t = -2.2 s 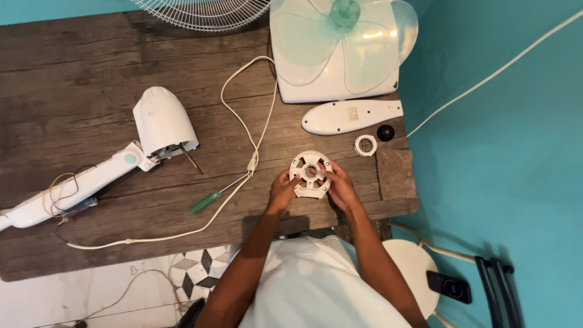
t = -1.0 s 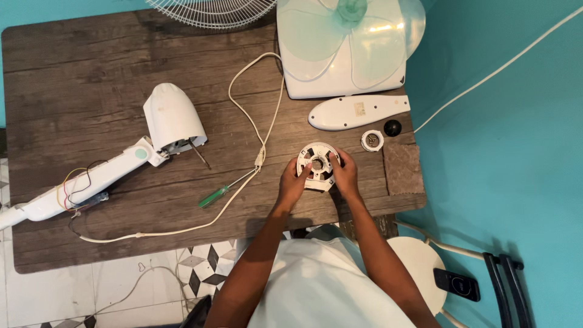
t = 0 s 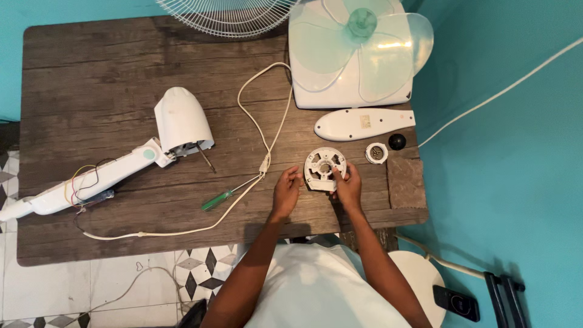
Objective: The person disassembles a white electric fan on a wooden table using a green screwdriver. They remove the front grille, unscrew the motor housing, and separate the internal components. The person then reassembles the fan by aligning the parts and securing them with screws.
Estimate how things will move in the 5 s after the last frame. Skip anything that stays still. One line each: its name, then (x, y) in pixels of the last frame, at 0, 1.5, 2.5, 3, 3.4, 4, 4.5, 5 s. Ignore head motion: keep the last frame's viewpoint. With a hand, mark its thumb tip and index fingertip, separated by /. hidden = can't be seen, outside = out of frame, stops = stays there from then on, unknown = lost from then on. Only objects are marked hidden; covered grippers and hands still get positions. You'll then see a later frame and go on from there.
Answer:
round white slotted motor faceplate: (325, 169) (313, 164) (314, 169) (317, 173) (320, 174) (313, 179) (315, 171) (323, 166)
green-handled screwdriver: (229, 193) (229, 193) (229, 193) (229, 193) (229, 193) (229, 193) (227, 194) (256, 193)
left hand: (300, 176)/(298, 168) (290, 169)/(287, 166) (300, 169)/(302, 169) (301, 176)/(307, 172) (304, 174)/(309, 172) (302, 180)/(304, 174) (223, 203)/(213, 192) (253, 205)/(242, 195)
right hand: (333, 169)/(339, 163) (322, 162)/(327, 151) (324, 171)/(329, 156) (329, 175)/(333, 162) (333, 176)/(336, 163) (324, 181)/(328, 166) (326, 172)/(330, 158) (334, 168)/(339, 154)

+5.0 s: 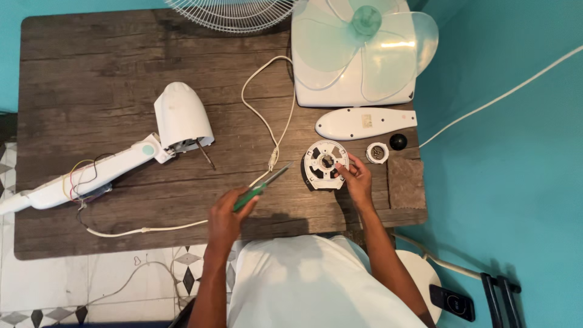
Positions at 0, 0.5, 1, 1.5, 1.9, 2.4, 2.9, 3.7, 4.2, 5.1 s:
round white slotted motor faceplate: (326, 164) (329, 159) (329, 162) (331, 167) (332, 168) (334, 170) (335, 169) (335, 166) (361, 166) (359, 158)
green-handled screwdriver: (261, 188) (287, 175) (292, 172) (302, 176) (307, 168) (304, 165) (313, 169) (310, 167) (279, 157) (279, 189)
left hand: (256, 200)/(245, 190) (284, 183)/(273, 172) (288, 181)/(279, 172) (299, 184)/(292, 173) (305, 177)/(303, 164) (307, 171)/(296, 161) (317, 177)/(303, 166) (316, 173)/(300, 166) (268, 156)/(268, 164) (274, 196)/(268, 187)
right hand: (337, 166)/(342, 153) (342, 163)/(348, 149) (341, 163)/(346, 150) (349, 156)/(344, 154) (354, 156)/(345, 157) (358, 158)/(348, 161) (359, 157)/(348, 159) (361, 154)/(349, 156) (386, 161)/(376, 160) (373, 166)/(371, 162)

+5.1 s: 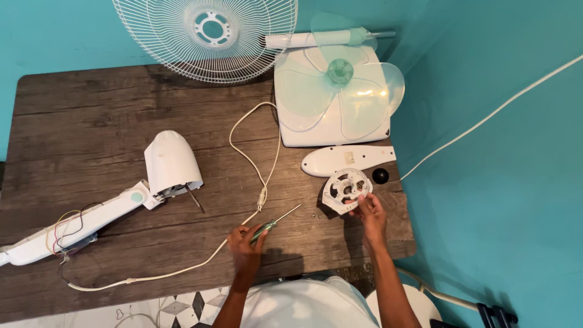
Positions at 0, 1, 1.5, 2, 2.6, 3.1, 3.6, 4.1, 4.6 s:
round white slotted motor faceplate: (347, 190) (325, 165) stops
left hand: (266, 233)/(260, 224) (302, 229)/(305, 214) (307, 223)/(311, 215) (313, 223)/(320, 215) (361, 191)/(362, 188) (375, 189)/(376, 188) (307, 228)/(310, 223) (261, 239)/(264, 233) (184, 263)/(190, 255)
right hand: (361, 198)/(358, 193) (326, 206)/(323, 195) (323, 221)/(318, 213) (339, 216)/(340, 212) (359, 218)/(361, 214) (382, 197)/(383, 192) (353, 229)/(350, 226) (289, 205)/(286, 203) (238, 236)/(234, 236)

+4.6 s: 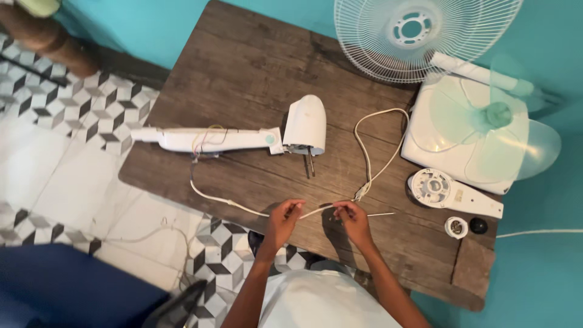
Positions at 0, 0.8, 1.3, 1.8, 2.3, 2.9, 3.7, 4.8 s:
white domed motor housing: (306, 125) (306, 125) (307, 123) (308, 120) (308, 118) (349, 125) (352, 176) (341, 164)
left hand: (299, 206)/(303, 203) (247, 175)/(251, 171) (279, 149)/(269, 123) (278, 154)/(274, 126) (276, 161)/(273, 132) (269, 164)/(274, 137) (270, 161)/(282, 132) (340, 173)/(329, 148)
right hand: (339, 208)/(335, 206) (298, 185)/(300, 186) (304, 124)/(342, 120) (293, 121)/(321, 110) (293, 118)/(323, 107) (335, 125)/(367, 126) (340, 176)/(364, 182) (393, 169)/(396, 181)

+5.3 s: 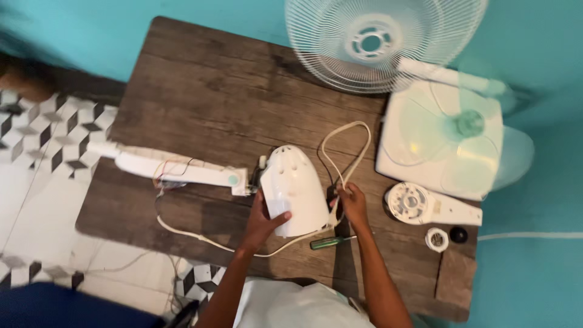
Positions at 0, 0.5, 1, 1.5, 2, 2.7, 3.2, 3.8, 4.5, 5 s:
white domed motor housing: (294, 190) (218, 194) (89, 237) (47, 251) (94, 219) (237, 224) (313, 229) (343, 203) (349, 182) (360, 179)
white power cord: (335, 210) (253, 255) (132, 215) (120, 112) (130, 114) stops
left hand: (289, 214)/(273, 184) (200, 232)/(191, 200) (63, 275)/(66, 250) (17, 290)/(26, 263) (63, 256)/(62, 224) (221, 251)/(217, 209) (289, 233)/(292, 210) (343, 227)/(332, 190) (358, 205)/(330, 170) (349, 204)/(340, 176)
right hand: (339, 188)/(336, 189) (265, 237)/(265, 236) (122, 199)/(120, 205) (117, 98)/(123, 99) (141, 171)/(141, 170) (224, 275)/(261, 235) (318, 271)/(335, 243) (380, 239)/(381, 230) (362, 213)/(366, 204) (369, 198)/(383, 185)

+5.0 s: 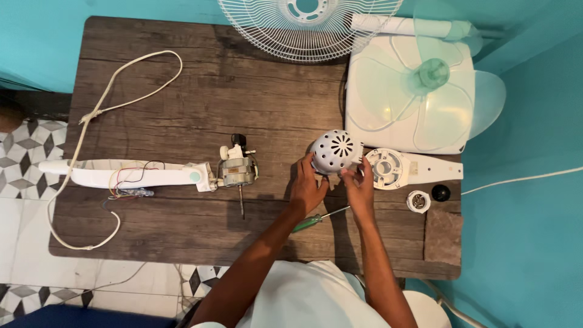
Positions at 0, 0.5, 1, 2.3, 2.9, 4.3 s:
green-handled screwdriver: (319, 218) (319, 218) (319, 218) (285, 216) (223, 236) (184, 244)
left hand: (325, 180)/(311, 152) (323, 184)/(310, 153) (321, 189)/(309, 155) (186, 205)/(195, 194) (194, 242)/(206, 232) (150, 236)/(156, 240)
right hand: (344, 170)/(359, 154) (346, 173)/(364, 156) (341, 173)/(362, 155) (260, 226)/(261, 236) (188, 267)/(196, 260) (142, 264)/(155, 253)

